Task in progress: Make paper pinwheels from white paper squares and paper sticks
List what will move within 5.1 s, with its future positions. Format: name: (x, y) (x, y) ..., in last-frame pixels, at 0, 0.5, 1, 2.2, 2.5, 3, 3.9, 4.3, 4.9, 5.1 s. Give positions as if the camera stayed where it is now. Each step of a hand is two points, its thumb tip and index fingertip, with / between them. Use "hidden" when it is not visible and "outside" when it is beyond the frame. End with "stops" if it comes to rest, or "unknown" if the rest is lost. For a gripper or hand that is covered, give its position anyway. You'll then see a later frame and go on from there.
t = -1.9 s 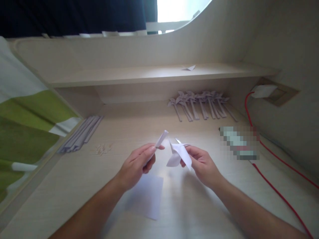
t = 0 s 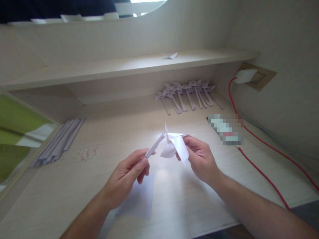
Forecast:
white paper pinwheel head: (174, 143) (171, 149) (171, 151) (175, 142) (175, 142) (173, 147) (170, 151) stops
rolled white paper stick: (151, 151) (145, 155) (145, 158) (143, 145) (144, 148) (149, 151) (152, 154) stops
left hand: (146, 159)/(154, 153) (148, 160)/(153, 151) (144, 159)/(153, 161) (143, 158)/(138, 154) (143, 159)/(150, 153) (146, 158)/(154, 154) (149, 160)/(152, 156) (148, 159)/(153, 154) (149, 162)/(156, 150) (149, 162)/(156, 150)
right hand: (176, 145)/(174, 151) (173, 150)/(168, 153) (173, 152)/(167, 155) (177, 144)/(175, 147) (177, 143)/(174, 145) (174, 148)/(173, 152) (172, 151)/(171, 157) stops

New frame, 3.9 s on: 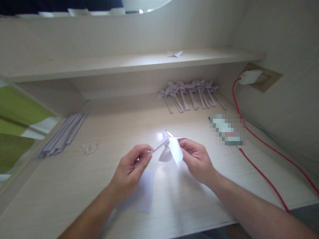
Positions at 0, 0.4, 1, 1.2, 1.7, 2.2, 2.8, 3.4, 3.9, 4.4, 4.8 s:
white paper pinwheel head: (171, 147) (172, 148) (171, 148) (171, 149) (171, 149) (150, 127) (142, 108) (160, 91) (187, 77) (186, 82) hidden
rolled white paper stick: (153, 150) (152, 150) (151, 151) (152, 152) (154, 153) (142, 158) (155, 143) (169, 118) (190, 96) (190, 97) hidden
left hand: (150, 156)/(153, 152) (148, 155)/(154, 150) (149, 158)/(157, 146) (150, 158)/(157, 146) (150, 160)/(158, 148) (147, 146)/(150, 143) (154, 125)/(153, 125) (152, 129)/(151, 128) (120, 186)/(131, 164) (122, 185)/(133, 168) (125, 183)/(131, 176)
right hand: (173, 148)/(171, 154) (174, 148)/(172, 155) (174, 149)/(174, 156) (174, 149)/(173, 156) (172, 150)/(172, 157) (160, 158)/(162, 162) (160, 160)/(165, 168) (174, 133)/(177, 139) (188, 106)/(191, 104) (188, 102)/(191, 99) (164, 129)/(166, 130)

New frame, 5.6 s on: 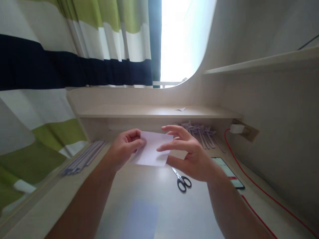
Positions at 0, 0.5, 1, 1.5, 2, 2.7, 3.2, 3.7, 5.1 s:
white paper square: (152, 149) (156, 130) (156, 129) (157, 130) (157, 127) (158, 126) (158, 125) (157, 124) (149, 113)
left hand: (149, 142)/(146, 141) (158, 133)/(158, 131) (156, 128)/(158, 132) (157, 132)/(157, 134) (153, 129)/(153, 129) (156, 129)/(154, 129) (154, 128)/(152, 127) (154, 128)/(154, 129) (143, 120)/(143, 125)
right hand: (165, 159)/(158, 152) (161, 132)/(161, 132) (162, 132)/(162, 132) (161, 135)/(162, 128) (162, 133)/(164, 130) (164, 128)/(166, 126) (164, 127)/(167, 128) (168, 124)/(170, 124) (158, 130)/(158, 135)

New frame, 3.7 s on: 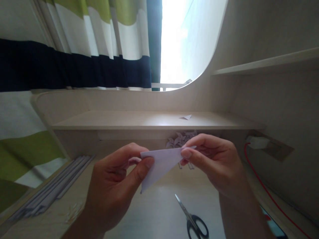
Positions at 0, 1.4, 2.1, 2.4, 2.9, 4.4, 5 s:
white paper square: (160, 164) (145, 137) (165, 152) (166, 156) (167, 169) (151, 164) (151, 161)
left hand: (153, 160)/(154, 163) (136, 143)/(135, 153) (157, 157)/(151, 167) (160, 160)/(153, 172) (159, 168)/(150, 179) (150, 150)/(148, 156) (145, 146)/(143, 152)
right hand: (179, 153)/(181, 152) (160, 160)/(160, 166) (169, 149)/(166, 156) (172, 146)/(169, 153) (177, 139)/(177, 152) (157, 166)/(164, 177) (166, 168)/(156, 170)

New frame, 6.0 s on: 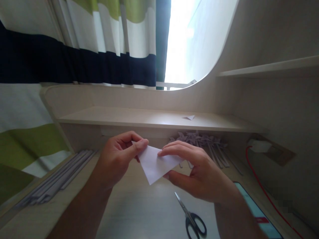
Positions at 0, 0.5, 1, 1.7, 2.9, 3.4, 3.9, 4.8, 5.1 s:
white paper square: (155, 163) (163, 147) (160, 160) (163, 158) (164, 164) (169, 143) (168, 137) (169, 141) (169, 140)
left hand: (150, 141)/(146, 148) (154, 143)/(151, 132) (160, 157)/(156, 160) (157, 154)/(162, 153) (150, 155)/(159, 156) (167, 158)/(166, 166) (153, 144)/(153, 147) (158, 147)/(159, 149) (158, 145)/(160, 147)
right hand: (168, 173)/(158, 157) (172, 144)/(170, 145) (163, 157)/(164, 161) (168, 155)/(164, 148) (168, 167)/(163, 161) (175, 146)/(165, 147) (169, 148)/(162, 148) (173, 143)/(162, 148) (171, 143)/(163, 149)

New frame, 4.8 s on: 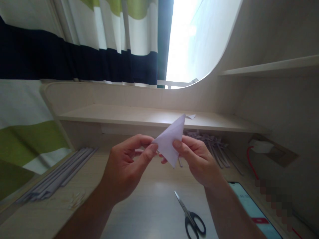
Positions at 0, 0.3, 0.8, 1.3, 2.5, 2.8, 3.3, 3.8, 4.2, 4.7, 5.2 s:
white paper square: (170, 140) (170, 139) (169, 140) (169, 148) (167, 154) (167, 155) (162, 143) (155, 135) (162, 143) (161, 156) outside
left hand: (159, 146)/(159, 148) (158, 144)/(160, 146) (158, 145)/(160, 146) (157, 149)/(158, 152) (160, 152)/(159, 160) (159, 151)/(157, 160) (151, 141)/(151, 150) (144, 135)/(145, 141) (152, 142)/(150, 151) (153, 159)/(151, 169) outside
right hand: (174, 143)/(163, 147) (172, 142)/(163, 148) (172, 144)/(161, 148) (176, 140)/(173, 143) (179, 139)/(174, 140) (174, 142)/(169, 151) (167, 148)/(164, 161) (161, 155)/(158, 169) (167, 148)/(162, 154) (170, 161)/(169, 169) outside

